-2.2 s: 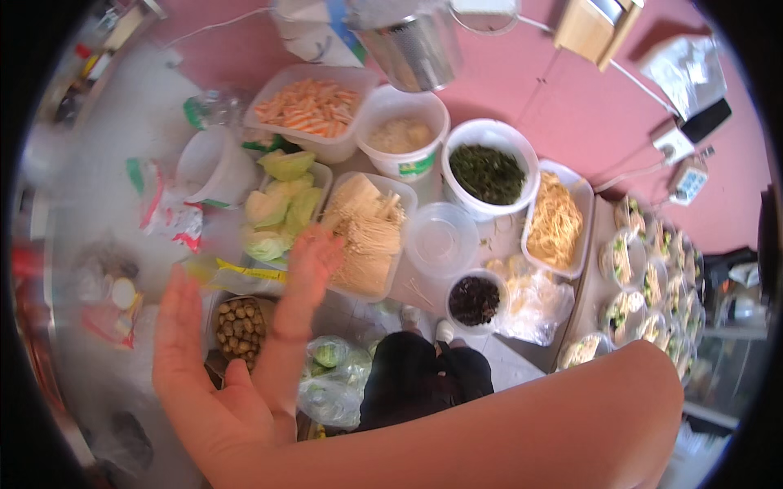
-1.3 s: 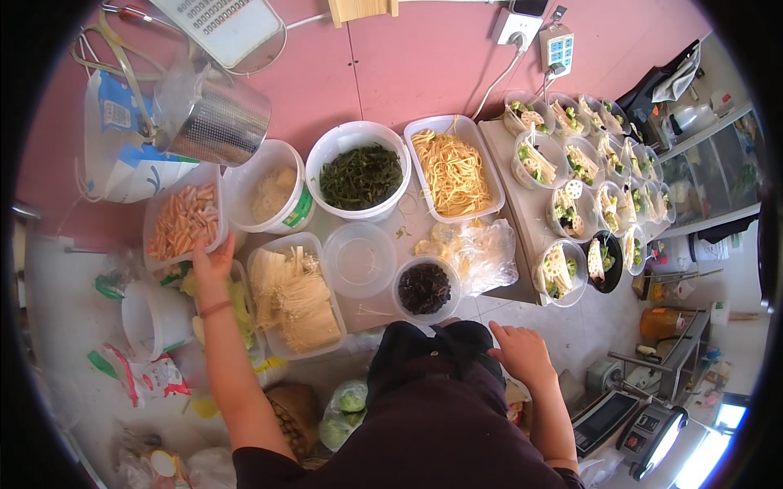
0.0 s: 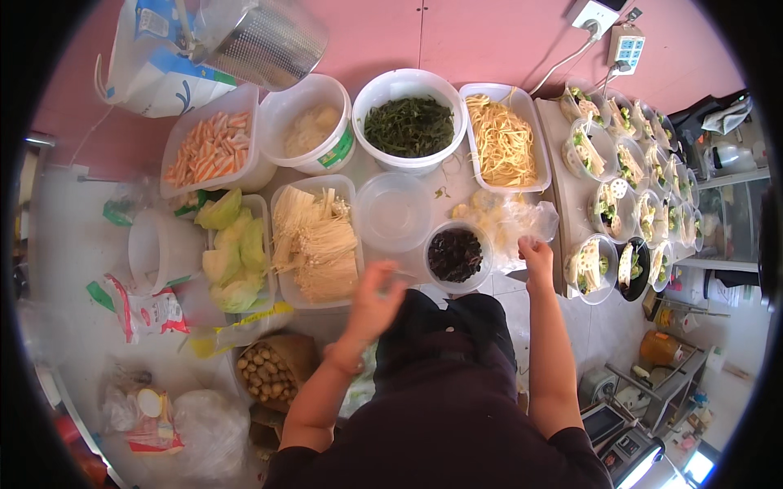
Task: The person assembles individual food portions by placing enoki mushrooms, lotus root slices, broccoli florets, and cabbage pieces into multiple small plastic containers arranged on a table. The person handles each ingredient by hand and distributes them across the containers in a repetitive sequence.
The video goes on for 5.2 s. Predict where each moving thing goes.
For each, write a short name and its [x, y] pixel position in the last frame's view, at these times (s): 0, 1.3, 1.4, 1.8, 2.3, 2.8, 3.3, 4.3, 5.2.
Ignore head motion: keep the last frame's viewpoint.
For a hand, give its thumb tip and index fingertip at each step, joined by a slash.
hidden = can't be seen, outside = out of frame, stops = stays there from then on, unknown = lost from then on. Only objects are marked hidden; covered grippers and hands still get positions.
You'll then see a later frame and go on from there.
clear plastic bag of corn slices: [514, 229] [529, 234] [526, 236] [519, 233] [514, 236] [530, 232] [544, 269] stops
round corn slice: hidden hidden hidden hidden hidden hidden hidden [630, 171] [574, 105]
round corn slice: hidden hidden hidden hidden hidden hidden hidden [634, 181] [585, 155]
round corn slice: hidden hidden hidden hidden hidden hidden hidden [531, 169] [583, 197]
left hand: [397, 281]/[395, 268] [531, 240]/[527, 236] [527, 236]/[524, 232] [518, 228]/[517, 224] [514, 228]/[515, 226] [526, 207]/[527, 203] [541, 230]/[549, 211] [547, 194]/[534, 153] [584, 215]/[581, 182]
right hand: [518, 241]/[519, 242] [486, 225]/[484, 214] [486, 224]/[484, 213] [485, 219]/[483, 209] [480, 219]/[479, 208] [520, 208]/[512, 204] [577, 237]/[552, 225] [629, 180]/[615, 174] [602, 187]/[580, 185]

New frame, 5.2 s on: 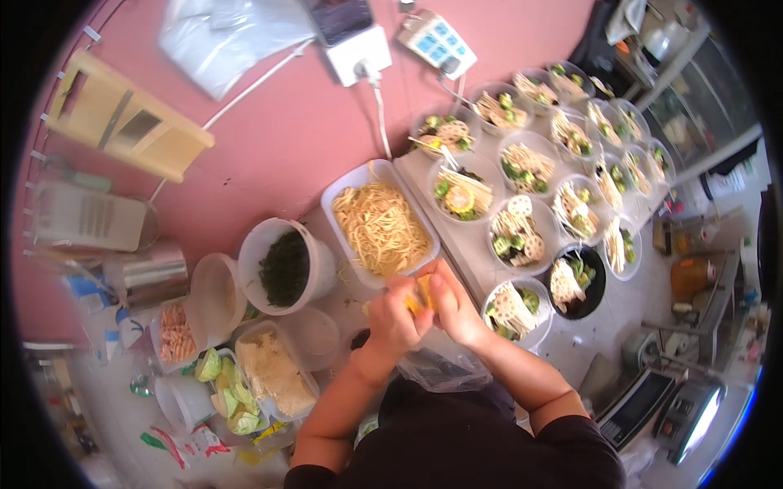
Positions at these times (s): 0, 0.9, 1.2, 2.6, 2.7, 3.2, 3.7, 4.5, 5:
clear plastic bag of corn slices: [440, 362] [401, 332] [433, 306] [434, 308] [435, 309] [436, 307] [427, 308] [395, 304] [392, 307]
round corn slice: [423, 291] [521, 222] stops
round corn slice: [412, 303] [502, 316] stops
round corn slice: hidden hidden hidden hidden hidden hidden hidden [590, 255] [583, 207]
left hand: [436, 305]/[412, 278] [396, 351]/[377, 288] [398, 321]/[370, 284] [401, 329]/[402, 327] [402, 329]/[402, 325] [409, 338]/[394, 321] [426, 350]/[428, 336] [424, 313]/[422, 309] [403, 310]/[409, 306]
right hand: [438, 271]/[424, 271] [418, 432]/[400, 403] [442, 366]/[441, 342] [416, 313]/[411, 305] [415, 312]/[411, 304] [394, 308]/[391, 297] [423, 324]/[409, 314] [593, 253]/[592, 248] [628, 213]/[625, 212]

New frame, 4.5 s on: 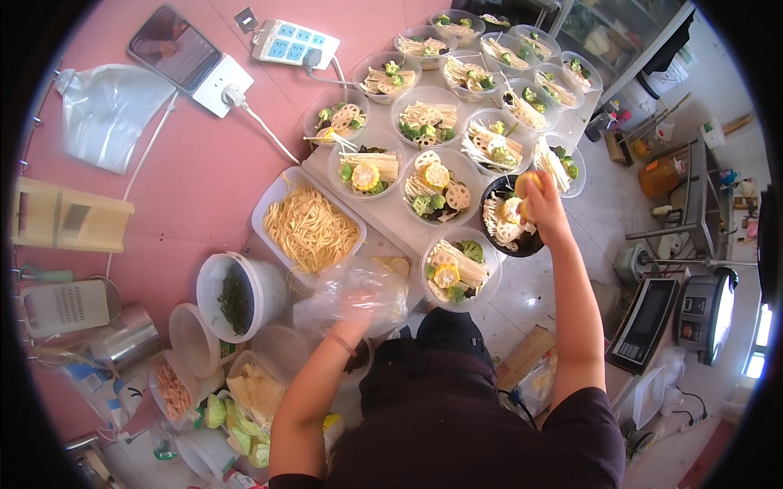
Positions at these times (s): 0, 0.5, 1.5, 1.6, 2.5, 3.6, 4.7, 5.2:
clear plastic bag of corn slices: [355, 297] [354, 298] [350, 303] [343, 297] [352, 292] [373, 280] [399, 277] [385, 278]
round corn slice: [526, 185] [504, 139] stops
round corn slice: hidden hidden hidden hidden hidden [360, 317] [294, 387] [287, 394]
left hand: [381, 297]/[380, 294] [362, 301]/[368, 295] [369, 296]/[372, 287] [366, 302]/[366, 293] [352, 295]/[366, 277] [364, 311]/[369, 300] [308, 383]/[301, 371] [301, 389]/[293, 378]
right hand: [526, 181]/[525, 176] [558, 130]/[556, 131] [396, 316]/[389, 307] [351, 342]/[344, 337] [382, 292]/[381, 286] [380, 285]/[366, 273] [398, 270]/[398, 264] [382, 268]/[380, 252]

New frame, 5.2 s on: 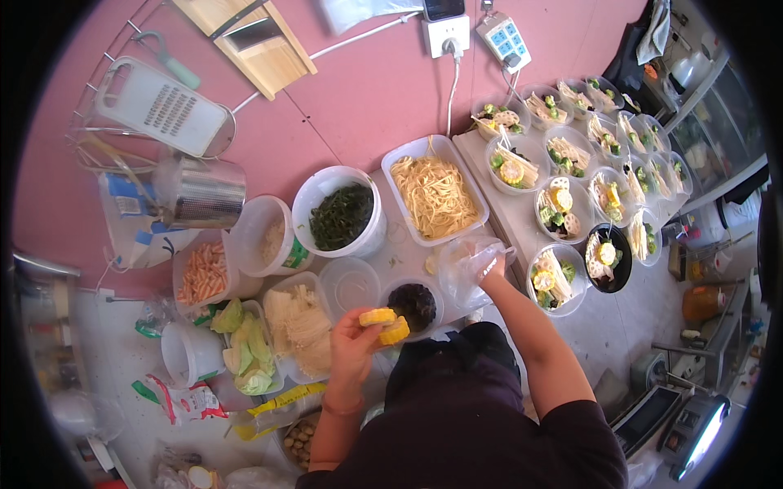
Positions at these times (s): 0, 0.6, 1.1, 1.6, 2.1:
round corn slice: [377, 317] [401, 277] [564, 136] [540, 107] [579, 98]
round corn slice: [394, 331] [417, 297] [570, 154] [580, 155] [580, 155]
round corn slice: hidden [522, 312] [607, 139] stops
round corn slice: hidden [535, 318] [615, 142] [638, 141] [625, 181]
left hand: [377, 324]/[374, 310] [392, 287]/[394, 275] [559, 144]/[555, 137] [538, 107]/[523, 106] [586, 144]/[584, 135]
right hand: [468, 260]/[472, 246] [522, 325]/[529, 303] [610, 140]/[613, 135] [643, 134]/[635, 130] [645, 175]/[642, 158]

